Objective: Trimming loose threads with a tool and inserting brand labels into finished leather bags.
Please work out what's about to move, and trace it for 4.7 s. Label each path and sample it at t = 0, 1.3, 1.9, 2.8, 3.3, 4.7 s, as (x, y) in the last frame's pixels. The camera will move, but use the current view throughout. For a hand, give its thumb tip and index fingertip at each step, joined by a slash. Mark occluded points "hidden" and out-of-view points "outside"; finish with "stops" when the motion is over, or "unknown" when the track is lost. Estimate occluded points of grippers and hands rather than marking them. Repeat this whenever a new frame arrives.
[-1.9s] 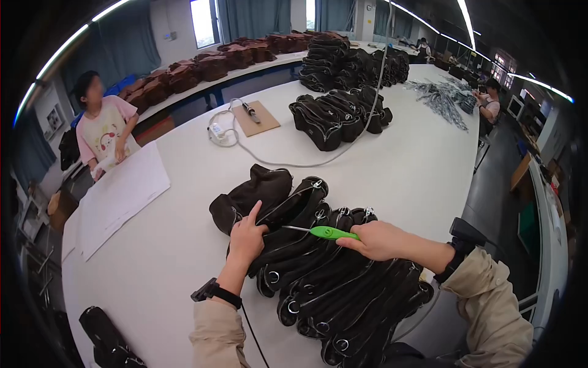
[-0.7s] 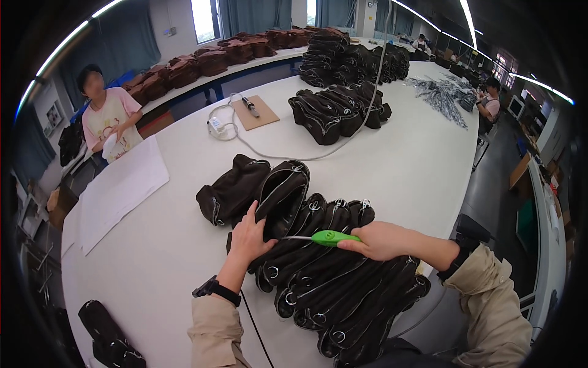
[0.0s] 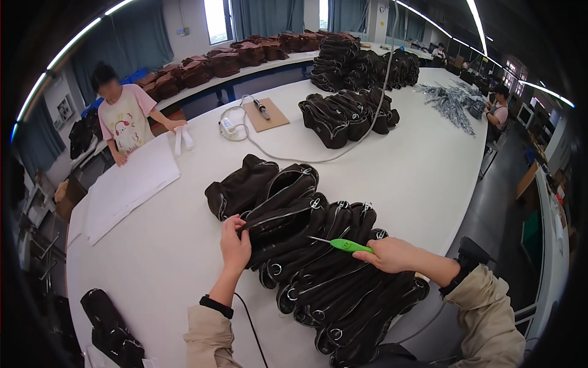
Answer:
green air blow gun: (347, 246) (350, 247) (368, 247) (366, 258) (367, 240) hidden
dark brown leather bag: (301, 247) (301, 247) (316, 239) (309, 236) stops
dark brown leather bag: (317, 257) (317, 257) (317, 257) (317, 257) (317, 257) (337, 245)
left hand: (244, 230)/(245, 226) (286, 255)/(279, 236) (301, 251)/(302, 244) (310, 260)/(291, 231) (297, 246)/(303, 245) (323, 262)/(323, 256)
right hand: (356, 256)/(377, 257) (358, 255)/(374, 260) (378, 259)/(392, 260) (377, 265)/(392, 268) (376, 253)/(391, 256) unknown

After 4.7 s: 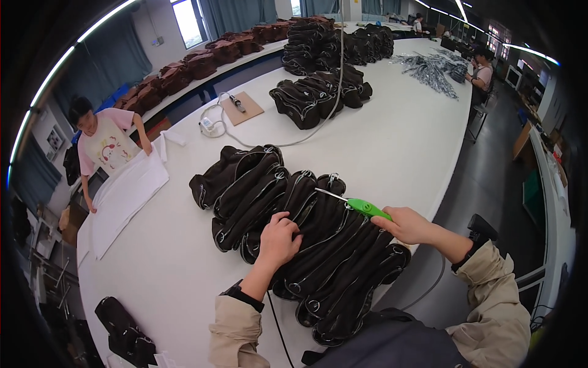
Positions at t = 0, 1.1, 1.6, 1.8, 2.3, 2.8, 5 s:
green air blow gun: hidden (360, 213) (362, 239) (375, 210) (379, 228) (369, 256) (373, 268)
dark brown leather bag: (311, 219) (307, 210) (307, 206) (300, 205) (300, 212) stops
dark brown leather bag: (317, 247) (317, 247) (317, 247) (317, 247) (315, 244) (310, 242) (310, 236)
left hand: (298, 237)/(298, 231) (288, 229)/(293, 221) (309, 247)/(300, 221) (302, 241)/(300, 228) (304, 261)/(301, 256) (305, 262)/(299, 229) (309, 269)/(301, 246)

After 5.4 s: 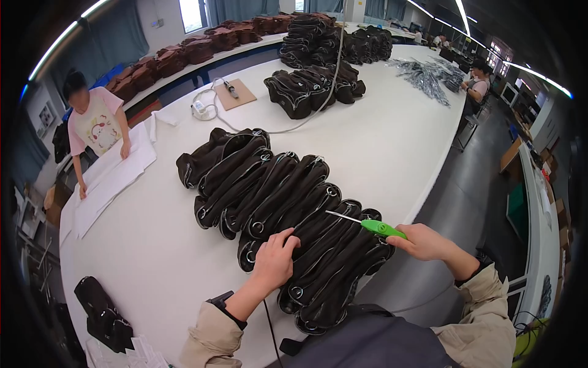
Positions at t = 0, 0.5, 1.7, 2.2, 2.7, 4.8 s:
green air blow gun: (379, 228) (384, 232) (391, 239) (388, 273) (399, 241) (397, 245)
dark brown leather bag: (331, 259) (331, 259) (331, 259) (341, 252) (338, 249) (337, 258)
left hand: (294, 258)/(296, 247) (307, 260)/(296, 232) (316, 263)/(312, 248) (325, 281)/(318, 256) (314, 277)/(308, 259) (332, 289)/(323, 260)
right hand: (387, 240)/(399, 242) (391, 248)/(407, 248) (401, 252)/(411, 255) (403, 277)/(421, 273) (405, 258)/(418, 259) (405, 263)/(423, 258)

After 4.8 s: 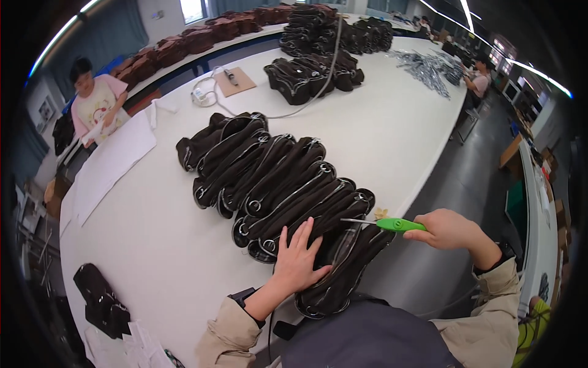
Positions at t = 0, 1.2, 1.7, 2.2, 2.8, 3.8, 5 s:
green air blow gun: (395, 224) (398, 289) (407, 280) (411, 248) (411, 268) (404, 282) (416, 257)
dark brown leather bag: (349, 269) (349, 269) (355, 262) (362, 262) (354, 261) (356, 259) (355, 256)
left hand: (330, 268)/(322, 238) (295, 290)/(294, 284) (341, 290)/(326, 265) (341, 283)/(336, 281) (322, 278)/(331, 270) (346, 287)/(331, 260) (357, 293)/(340, 270)
right hand: (403, 241)/(421, 240) (412, 302)/(422, 289) (422, 291)/(437, 281) (422, 264)/(433, 259) (422, 282)/(433, 272) (416, 288)/(428, 279) (425, 272)/(438, 263)

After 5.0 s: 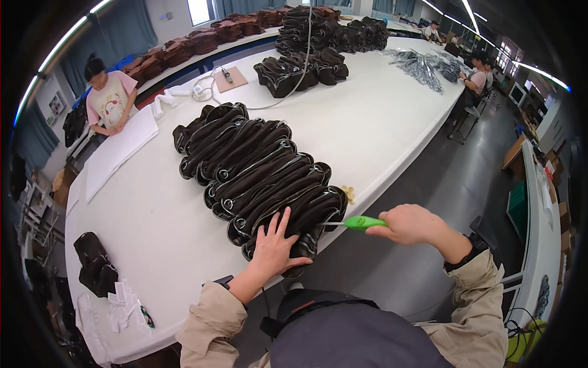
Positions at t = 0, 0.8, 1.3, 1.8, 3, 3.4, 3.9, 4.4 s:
green air blow gun: (361, 223) (347, 243) (372, 269) (405, 198) (204, 360) (112, 344) (105, 334) (112, 346)
left hand: (309, 261)/(293, 236) (307, 263)/(291, 234) (309, 256)/(293, 232) (263, 260)/(262, 252) (203, 359)/(208, 352) (112, 344)/(116, 342) (125, 340)/(120, 338) (127, 333)/(126, 333)
right hand: (369, 237)/(391, 234) (359, 250)/(380, 241) (381, 281)/(396, 277) (405, 210)/(414, 212) outside/(205, 352) outside unknown

